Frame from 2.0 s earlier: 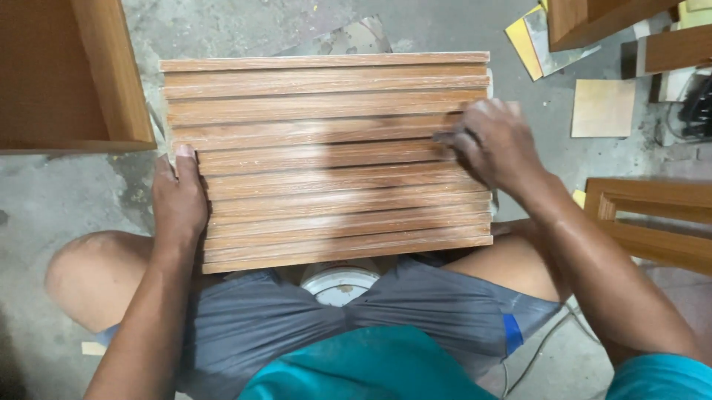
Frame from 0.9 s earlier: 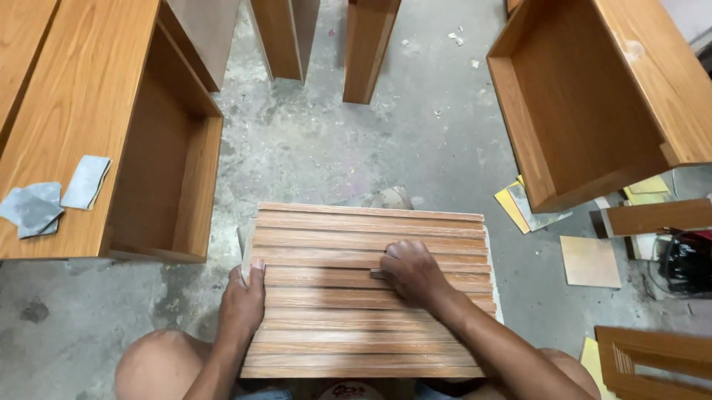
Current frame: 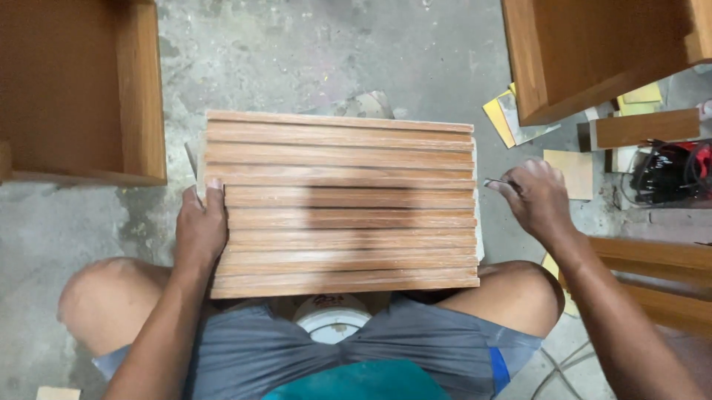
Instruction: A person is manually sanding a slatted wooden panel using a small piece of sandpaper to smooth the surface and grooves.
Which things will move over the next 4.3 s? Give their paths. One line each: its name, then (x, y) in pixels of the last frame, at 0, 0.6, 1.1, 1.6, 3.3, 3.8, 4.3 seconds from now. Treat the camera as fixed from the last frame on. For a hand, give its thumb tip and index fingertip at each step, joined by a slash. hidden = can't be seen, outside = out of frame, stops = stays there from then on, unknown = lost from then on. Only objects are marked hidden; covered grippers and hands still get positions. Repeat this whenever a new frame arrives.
slatted wooden panel: (342, 202) (327, 202) (346, 211) (329, 193) (343, 170) (318, 160) (356, 189)
small folded gray sandpaper: (495, 184) (351, 185) (244, 185) (471, 187) hidden hidden hidden
left hand: (215, 178)/(203, 188) (214, 177)/(210, 202) (196, 180)/(211, 190) (215, 182)/(207, 179) (230, 178)/(226, 183) (225, 171)/(223, 181) (223, 187)/(227, 185)
right hand: (493, 185)/(498, 185) (362, 187)/(363, 186) (243, 184)/(249, 180) (470, 185)/(469, 183) unknown

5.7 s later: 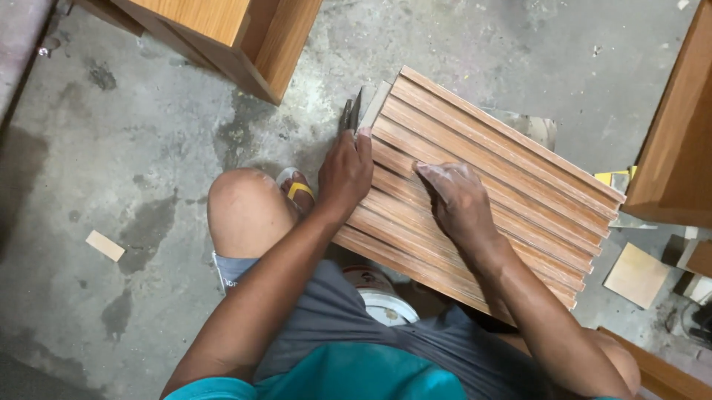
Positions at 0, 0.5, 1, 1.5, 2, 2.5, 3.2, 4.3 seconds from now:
slatted wooden panel: (473, 198) (476, 201) (466, 198) (473, 205) (475, 204) (469, 212) (471, 215) (461, 212)
small folded gray sandpaper: (419, 167) (364, 141) (393, 158) (431, 178) (444, 183) (496, 214) (559, 247) (593, 266)
left hand: (365, 138)/(359, 148) (361, 143)/(356, 142) (353, 148)/(349, 142) (355, 145)/(352, 146) (352, 138)/(352, 142) (355, 139)/(353, 148) (365, 143)/(360, 155) (360, 147)/(354, 159)
right hand: (431, 182)/(421, 171) (377, 153)/(366, 147) (411, 176)/(395, 164) (436, 188)/(427, 182) (451, 197)/(444, 187) (505, 224)/(495, 215) (569, 259)/(560, 251) (598, 275)/(588, 268)

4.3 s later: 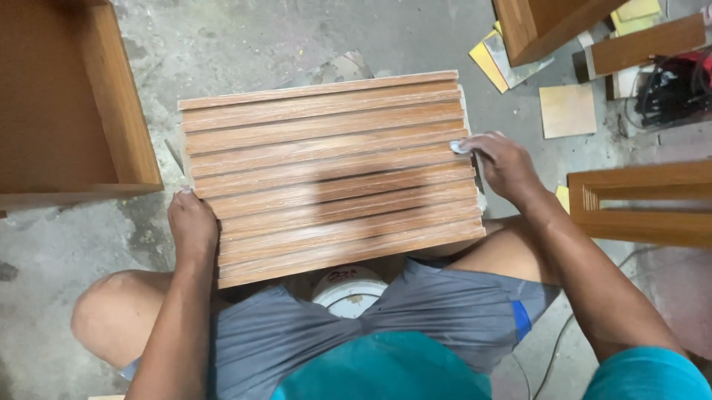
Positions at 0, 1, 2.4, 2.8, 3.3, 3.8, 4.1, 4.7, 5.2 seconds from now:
slatted wooden panel: (332, 177) (330, 173) (322, 167) (319, 162) (320, 162) (320, 157) (321, 162) (326, 163) (339, 154)
small folded gray sandpaper: (458, 147) (411, 151) (415, 135) (389, 140) (424, 141) (441, 132) (450, 136) (398, 144) (256, 164)
right hand: (468, 151)/(455, 151) (426, 157)/(415, 156) (416, 144)/(423, 132) (393, 151)/(399, 140) (424, 144)/(431, 140) (437, 137)/(443, 137) (444, 134)/(450, 132) (401, 146)/(406, 144) (260, 168)/(265, 162)

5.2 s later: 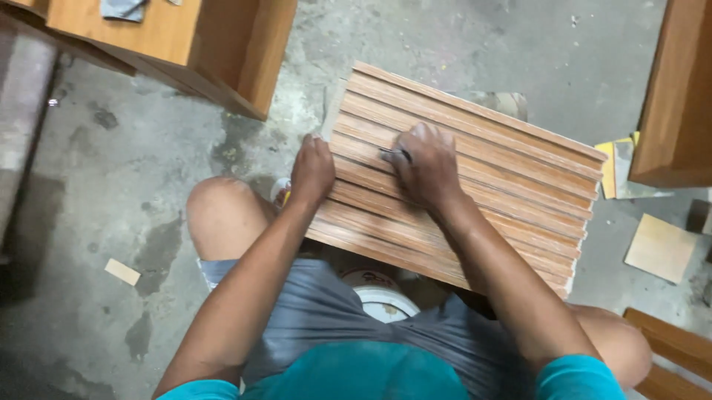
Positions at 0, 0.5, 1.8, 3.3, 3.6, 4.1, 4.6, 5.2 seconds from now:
slatted wooden panel: (456, 181) (455, 189) (436, 193) (442, 185) (448, 186) (445, 187) (447, 186) (439, 181)
small folded gray sandpaper: (392, 153) (348, 144) (556, 234) (521, 223) (548, 231) (456, 147) (344, 114) (358, 120)
right hand: (392, 158)/(401, 156) (349, 144)/(356, 142) (559, 237)/(565, 239) (528, 224)/(536, 228) (550, 234)/(559, 237) (450, 157)/(457, 153) (351, 123)/(358, 119) (356, 130)/(369, 124)

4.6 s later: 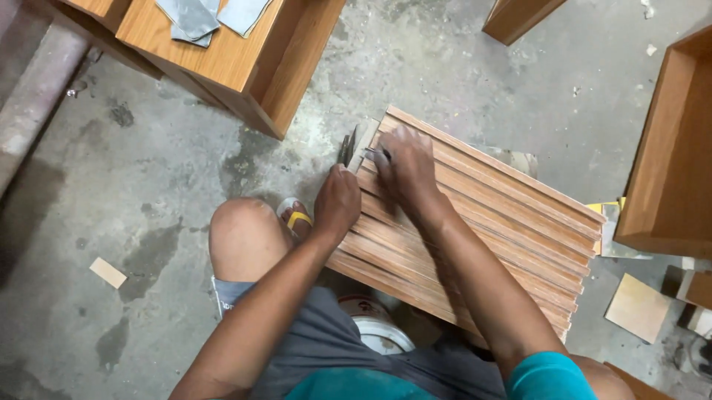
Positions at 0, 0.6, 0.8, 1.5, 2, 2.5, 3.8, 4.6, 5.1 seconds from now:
slatted wooden panel: (462, 233) (457, 229) (457, 229) (463, 235) (459, 241) (457, 244) (507, 259) (505, 251) (490, 236)
small folded gray sandpaper: (375, 153) (388, 161) (404, 169) (416, 176) (451, 198) (501, 227) (572, 247) (555, 247) (537, 227)
left hand: (350, 177)/(348, 182) (343, 172)/(344, 172) (347, 177)/(347, 179) (355, 187)/(347, 173) (344, 177)/(342, 179) (351, 175)/(347, 185) (566, 255)/(564, 243) (549, 250)/(552, 245) (532, 231)/(532, 226)
right hand: (380, 163)/(388, 160) (384, 170)/(397, 166) (397, 174)/(410, 172) (417, 180)/(424, 180) (459, 203)/(461, 197) (510, 231)/(512, 227) (607, 286)/(610, 276) (585, 287)/(595, 278) (559, 265)/(580, 251)

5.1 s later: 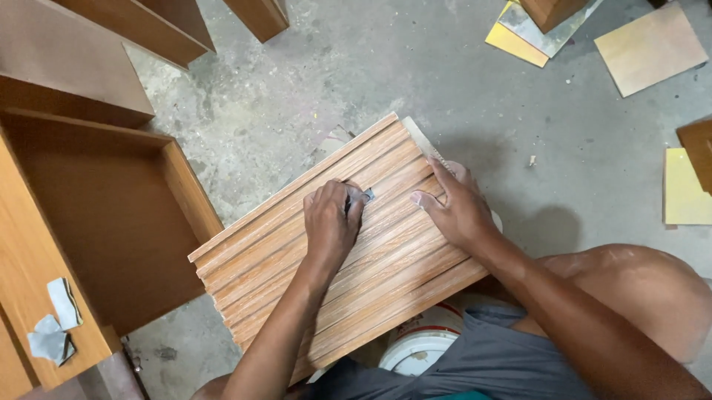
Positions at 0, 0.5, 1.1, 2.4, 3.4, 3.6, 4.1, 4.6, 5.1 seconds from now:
slatted wooden panel: (339, 244) (319, 247) (308, 241) (313, 243) (315, 249) (308, 250) (308, 255) (311, 258) (313, 252)
small folded gray sandpaper: (364, 196) (334, 190) (360, 168) (376, 149) (295, 227) (371, 156) (392, 144) (209, 311) (312, 210)
left hand: (365, 202)/(357, 201) (337, 198)/(328, 196) (364, 177)/(354, 173) (374, 156)/(368, 154) (301, 230)/(297, 228) (370, 170)/(362, 167) (387, 145)/(379, 141) (211, 309)/(201, 309) (309, 213)/(308, 210)
right hand: (418, 197)/(430, 159) (383, 194)/(392, 143) (377, 192)/(391, 145) (377, 193)/(406, 146) (377, 195)/(408, 147) (373, 199)/(405, 150) stops

